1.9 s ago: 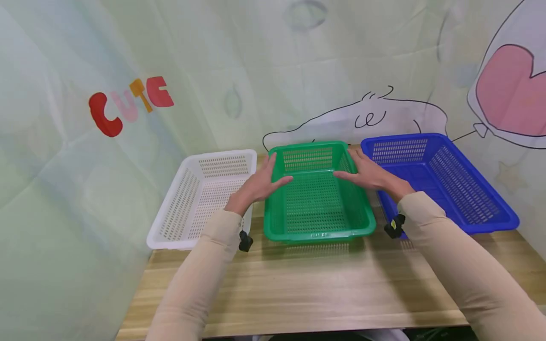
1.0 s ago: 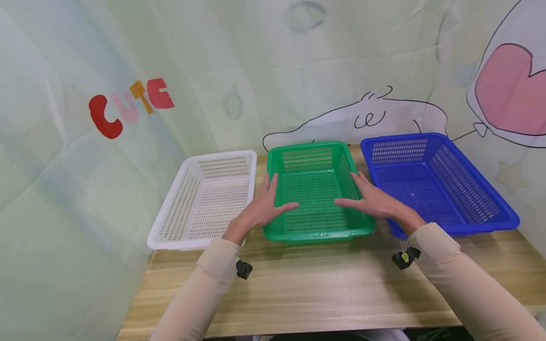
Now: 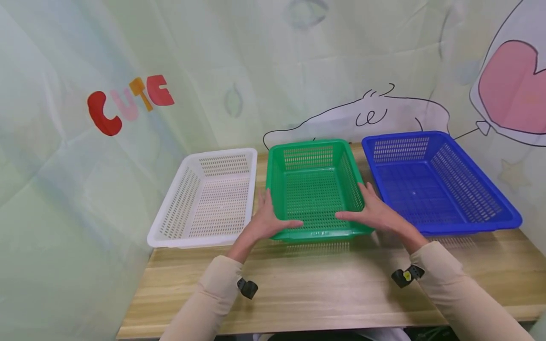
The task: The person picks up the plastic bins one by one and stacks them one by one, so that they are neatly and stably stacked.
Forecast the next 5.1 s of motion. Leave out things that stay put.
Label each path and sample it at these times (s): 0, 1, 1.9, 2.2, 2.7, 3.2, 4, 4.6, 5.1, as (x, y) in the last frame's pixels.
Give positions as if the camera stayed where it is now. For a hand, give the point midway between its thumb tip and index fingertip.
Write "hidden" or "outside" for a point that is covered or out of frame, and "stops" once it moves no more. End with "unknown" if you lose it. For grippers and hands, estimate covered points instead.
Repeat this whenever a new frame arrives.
green plastic basket: (316, 191) (315, 192) (316, 186) (312, 173) (299, 160) (269, 159) (234, 165) (213, 172) (205, 177)
left hand: (273, 203) (273, 210) (272, 203) (266, 189) (248, 176) (215, 174) (178, 180) (153, 189) (142, 196)
right hand: (337, 194) (344, 205) (345, 200) (344, 186) (328, 170) (296, 168) (258, 175) (231, 184) (227, 190)

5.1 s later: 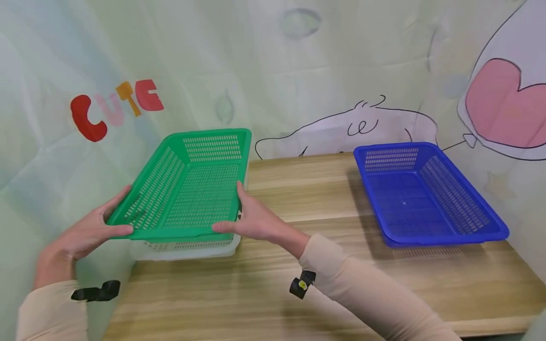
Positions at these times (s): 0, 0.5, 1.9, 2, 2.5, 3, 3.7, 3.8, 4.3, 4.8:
green plastic basket: (195, 186) (190, 191) (196, 201) (197, 202) (199, 206) (200, 208) (201, 209) (201, 209) (209, 206) (221, 204)
white plastic basket: (188, 249) (188, 249) (188, 249) (188, 249) (188, 249) (188, 249) (191, 259) (192, 258) (201, 256) (216, 254)
left hand: (126, 205) (121, 208) (136, 225) (137, 225) (140, 228) (141, 230) (144, 229) (145, 229) (153, 228) (166, 227)
right hand: (218, 200) (215, 202) (213, 220) (214, 220) (221, 224) (223, 227) (226, 223) (226, 221) (236, 220) (251, 217)

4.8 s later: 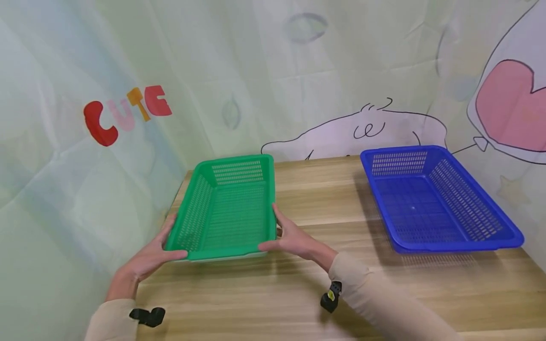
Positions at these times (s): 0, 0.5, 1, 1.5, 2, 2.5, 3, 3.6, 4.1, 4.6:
green plastic basket: (227, 207) (242, 205) (254, 203) (266, 202) (276, 201) (285, 202) (293, 201) (301, 200) stops
white plastic basket: (222, 260) (239, 256) (255, 253) (268, 251) (278, 250) (288, 251) (296, 251) (304, 250) stops
left hand: (173, 230) (188, 228) (203, 224) (214, 222) (224, 220) (232, 221) (241, 220) (249, 218) stops
right hand: (256, 221) (270, 217) (285, 215) (298, 214) (308, 215) (318, 217) (328, 217) (336, 216) stops

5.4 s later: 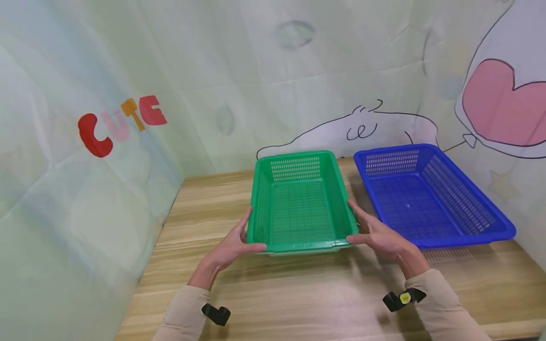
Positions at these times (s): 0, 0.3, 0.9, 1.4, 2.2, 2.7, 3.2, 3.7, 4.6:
left hand: (249, 223) (246, 216) (245, 204) (255, 199) (311, 196) (343, 201) (367, 212) (379, 220) (381, 230)
right hand: (335, 216) (339, 209) (345, 200) (361, 196) (412, 196) (439, 193) (461, 197) (478, 200) (476, 210)

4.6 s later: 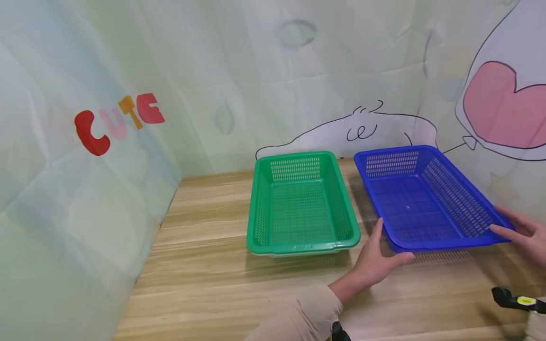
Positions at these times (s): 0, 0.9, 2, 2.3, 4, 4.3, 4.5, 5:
blue plastic basket: (428, 197) (428, 197) (426, 197) (426, 198) (426, 185) (424, 181) (424, 178) (418, 176)
left hand: (383, 231) (380, 222) (383, 222) (382, 221) (378, 205) (374, 199) (371, 196) (362, 191)

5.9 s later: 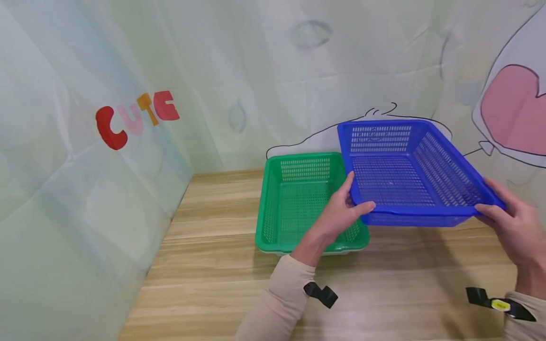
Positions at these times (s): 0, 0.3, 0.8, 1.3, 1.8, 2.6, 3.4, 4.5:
blue plastic basket: (409, 173) (400, 172) (402, 172) (405, 171) (407, 170) (383, 173) (377, 181) (372, 188)
left hand: (350, 185) (340, 184) (340, 184) (338, 185) (337, 186) (315, 191) (319, 201) (317, 212)
right hand: (463, 190) (455, 187) (455, 188) (455, 186) (454, 187) (429, 191) (417, 199) (405, 213)

